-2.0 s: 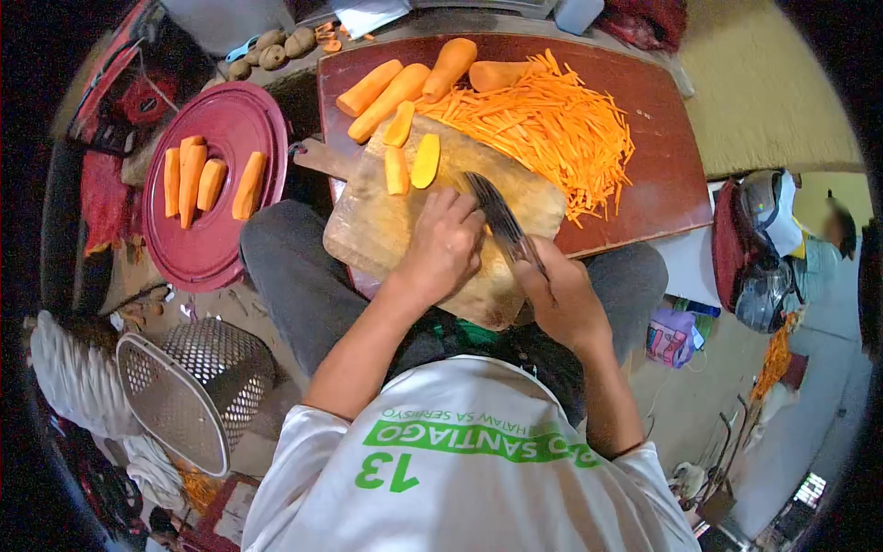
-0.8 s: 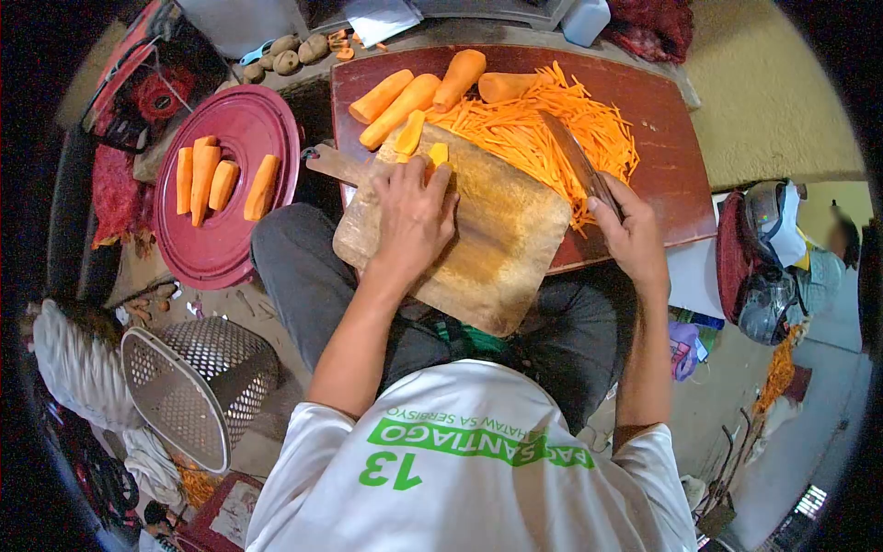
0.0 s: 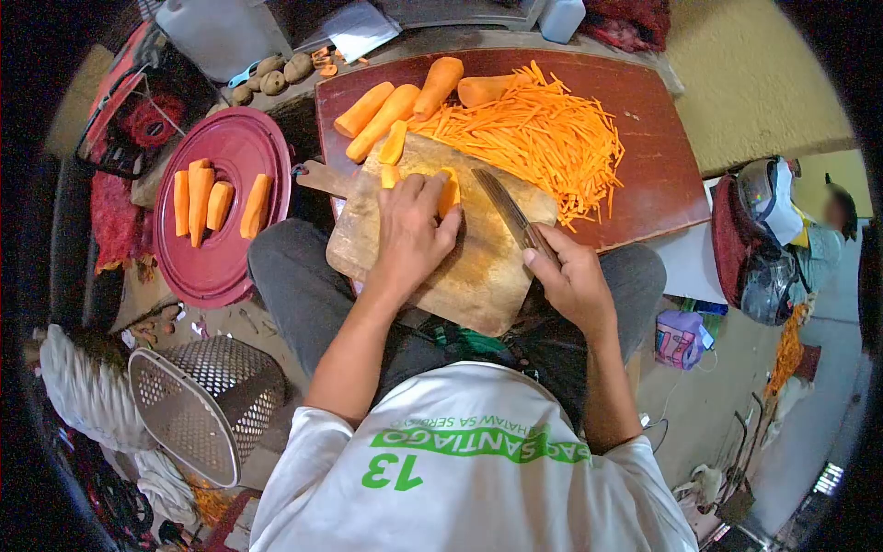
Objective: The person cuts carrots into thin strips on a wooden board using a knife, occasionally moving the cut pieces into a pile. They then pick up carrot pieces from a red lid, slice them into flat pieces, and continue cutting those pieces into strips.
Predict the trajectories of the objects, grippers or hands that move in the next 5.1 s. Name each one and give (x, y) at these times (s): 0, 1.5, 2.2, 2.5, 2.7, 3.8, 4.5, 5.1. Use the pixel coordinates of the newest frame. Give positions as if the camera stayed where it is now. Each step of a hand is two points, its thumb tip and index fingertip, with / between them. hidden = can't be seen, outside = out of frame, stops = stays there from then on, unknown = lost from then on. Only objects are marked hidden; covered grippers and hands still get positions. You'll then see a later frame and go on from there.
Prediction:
kitchen knife: (513, 217) (522, 244) (523, 254) (507, 222) (517, 250) (487, 205) (500, 228) (486, 222)
flat oval carrot piece: (450, 192) (485, 226) (492, 225) (490, 227) (491, 228) (488, 231) stops
left hand: (453, 209)/(445, 179) (471, 245)/(481, 222) (476, 250)/(490, 224) (474, 249)/(491, 220) (475, 249)/(489, 224) (474, 250)/(482, 229) (472, 249)/(476, 231) (472, 247)/(474, 233)
right hand: (528, 253)/(528, 236) (537, 283)/(533, 261) (530, 293)/(534, 274) (517, 258)/(519, 243) (529, 287)/(530, 272) (503, 246)/(506, 227) (517, 265)/(517, 256) (499, 256)/(501, 245)

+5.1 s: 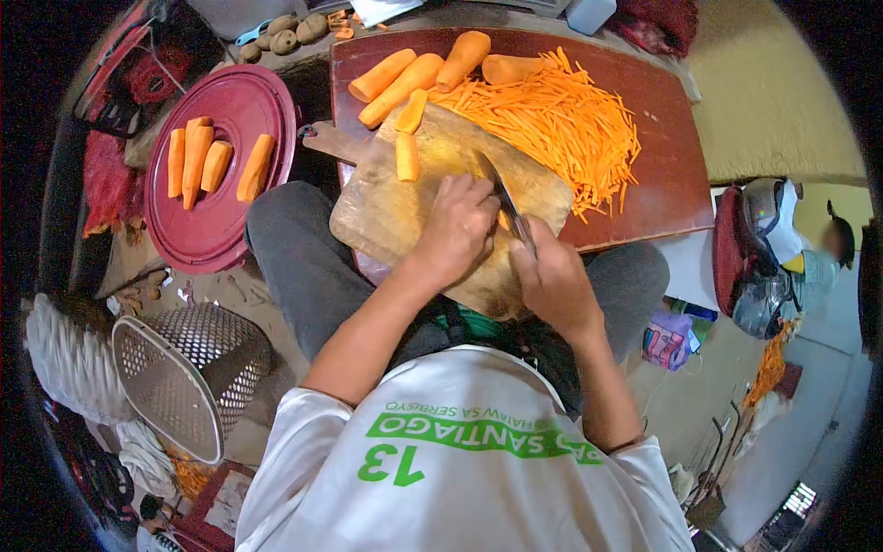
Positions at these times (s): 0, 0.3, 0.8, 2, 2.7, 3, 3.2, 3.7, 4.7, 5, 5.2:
kitchen knife: (506, 203) (511, 206) (504, 193) (528, 182) (543, 162) (548, 154) (546, 196) (526, 206) (516, 217) stops
short rectangular carrot piece: (407, 157) (407, 157) (407, 157) (407, 157) (446, 182) (463, 193) (489, 201) stops
left hand: (486, 227)/(490, 213) (486, 226)/(489, 213) (486, 229)/(489, 215) (478, 223)/(489, 200) (427, 166)/(417, 141) (474, 201)/(466, 177) (500, 225)/(494, 197) (501, 229)/(495, 202) (488, 236)/(502, 212) stops
right hand: (517, 240)/(519, 229) (523, 244)/(523, 235) (520, 232)/(517, 223) (536, 233)/(532, 217) (569, 190)/(563, 166) (577, 190)/(571, 168) (569, 240)/(563, 216) (544, 244)/(540, 221) (530, 263)/(532, 239) stops

